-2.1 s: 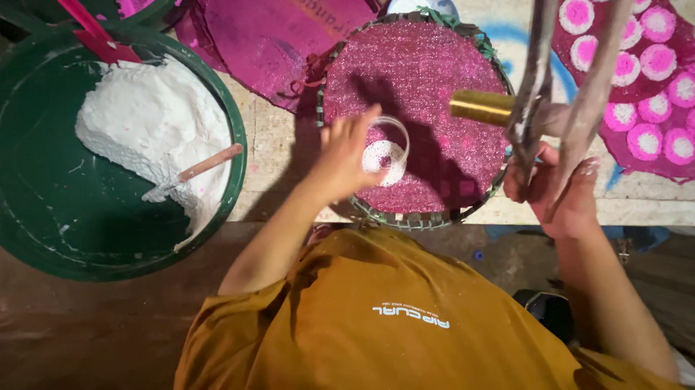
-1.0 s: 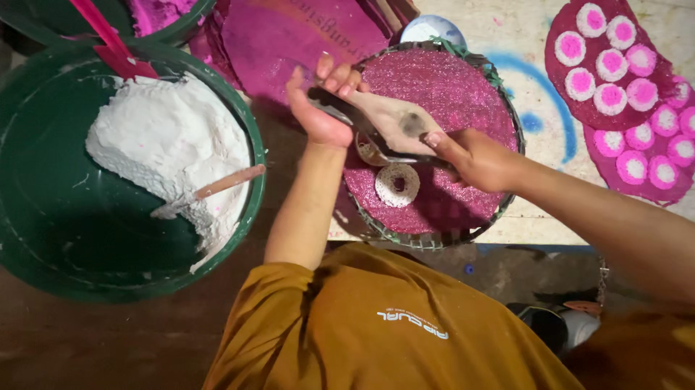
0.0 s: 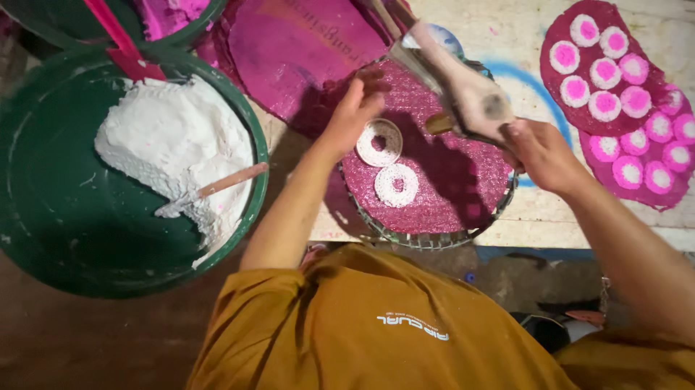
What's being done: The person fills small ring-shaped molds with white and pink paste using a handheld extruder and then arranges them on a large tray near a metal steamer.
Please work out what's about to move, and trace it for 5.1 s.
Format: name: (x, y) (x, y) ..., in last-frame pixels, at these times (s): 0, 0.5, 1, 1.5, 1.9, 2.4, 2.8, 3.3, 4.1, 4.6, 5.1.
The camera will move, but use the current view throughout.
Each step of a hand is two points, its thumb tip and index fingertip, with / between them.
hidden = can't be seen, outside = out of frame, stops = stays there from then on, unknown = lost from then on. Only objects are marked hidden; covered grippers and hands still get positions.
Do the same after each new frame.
wooden hand extruder with brass nozzle: (467, 100) (562, 166) (494, 235) (493, 381) (374, 271) (221, 219) (39, 197) (55, 215) (111, 215) (108, 179) (83, 173)
thin white ring mold: (379, 142) (400, 132) (412, 84) stops
wooden-handled spatula: (213, 188) (213, 188) (213, 188) (213, 188) (213, 188) (213, 188) (218, 180) (268, 163) (175, 184) (171, 186) (164, 174)
left hand: (382, 94)/(382, 78) (392, 163)/(396, 90) (490, 275)/(529, 222) (446, 355)/(461, 341) (305, 281)/(331, 272) (249, 250)/(250, 231) (88, 211)/(44, 195) (103, 218)/(68, 205) (140, 207)/(74, 169) (153, 198)/(107, 164) (109, 188)/(50, 152)
right hand: (517, 119)/(509, 152) (588, 210)/(517, 207) (528, 280)/(547, 254) outside/(554, 382) (545, 282)/(563, 266) (294, 236)/(218, 266) (238, 183)/(224, 162) (278, 163)/(254, 165) (165, 196)/(160, 185) (230, 208)/(196, 185) (233, 205)/(181, 183)

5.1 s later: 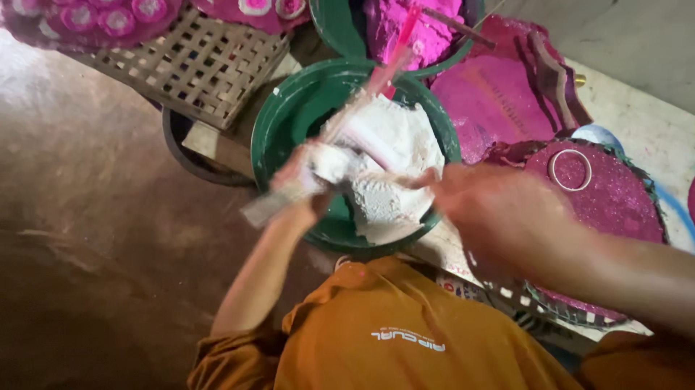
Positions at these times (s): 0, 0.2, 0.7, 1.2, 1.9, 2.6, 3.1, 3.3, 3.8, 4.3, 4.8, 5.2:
wooden hand extruder with brass nozzle: (329, 157) (332, 139) (330, 126) (398, 169) (554, 303) outside outside outside (654, 267) (622, 213) (616, 210) (604, 207)
thin white ring mold: (570, 170) (570, 170) (570, 170) (570, 170) (570, 170) (570, 170) (579, 228) (574, 232) (584, 229) stops
round woven tray with pink mesh: (589, 222) (589, 222) (589, 222) (589, 222) (589, 222) (556, 234) (593, 234) (602, 234) stops
wooden-handled spatula: (400, 179) (362, 132) (393, 185) (415, 217) stops
left hand: (340, 175)/(317, 135) (343, 155)/(315, 116) (347, 144)/(321, 111) (387, 209)/(400, 189) (545, 315)/(539, 294) (525, 168)/(517, 168) (532, 261)/(542, 227) (549, 258)/(553, 250) (610, 166)/(657, 165) (553, 135)/(575, 144) (542, 144)/(563, 152) (536, 127)/(554, 141)
right hand: (474, 221)/(434, 190) (408, 182)/(391, 147) (399, 197)/(394, 171) (462, 198)/(489, 123) (612, 334)/(649, 317) outside outside outside outside/(622, 302) (671, 235)/(635, 266) (667, 229)/(649, 267) (639, 231)/(622, 268)

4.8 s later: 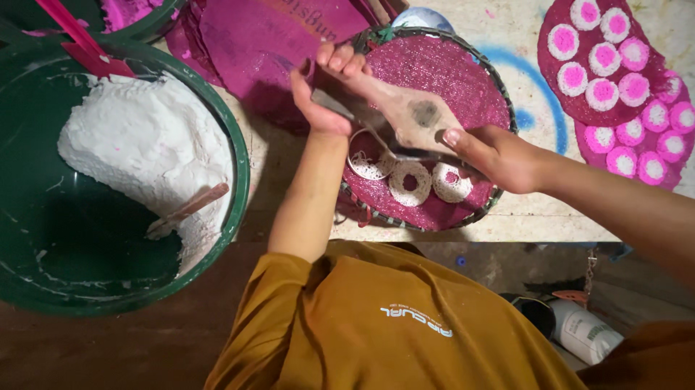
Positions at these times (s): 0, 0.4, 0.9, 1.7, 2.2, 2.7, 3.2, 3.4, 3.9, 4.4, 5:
wooden hand extruder with brass nozzle: (402, 121) (385, 125) (469, 85) (560, 127) (430, 88) (419, 81) (401, 85) (442, 88) (548, 131) (599, 163) (584, 147)
thin white ring mold: (371, 157) (371, 157) (371, 157) (386, 106) (390, 113) (390, 113) (390, 113) (390, 113) (392, 106) (383, 107) (383, 107)
left hand: (298, 63)/(324, 66) (268, 48)/(299, 60) (370, 82)/(371, 64) (396, 130)/(381, 60) outside/(356, 19) (324, 17)/(342, 37) (307, 8)/(327, 29) (347, 32)/(377, 39) (412, 119)/(393, 82) (386, 48)/(391, 50) (207, 191)/(159, 147)
right hand: (449, 130)/(457, 168) (424, 141)/(432, 178) (517, 115)/(493, 150) (606, 181)/(528, 162) (471, 97)/(469, 139) (453, 95)/(465, 118) (436, 98)/(446, 126) (490, 100)/(489, 127) (580, 177)/(523, 160) (617, 217)/(561, 186) (605, 196)/(543, 178)

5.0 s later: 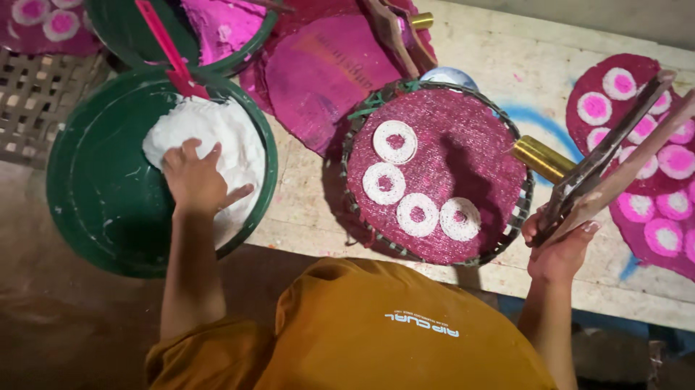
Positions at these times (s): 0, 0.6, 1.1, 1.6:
wooden hand extruder with brass nozzle: (581, 182) (610, 214) (606, 206) (617, 208)
thin white ring mold: (395, 142) (399, 145) (398, 142) (428, 118)
left hand: (242, 190)/(214, 152) (400, 153)/(416, 131) (406, 166)/(398, 111) (440, 144)/(433, 81)
right hand: (604, 228)/(546, 213) (623, 263)/(572, 233) (620, 252)/(563, 231) (628, 261)/(572, 232)

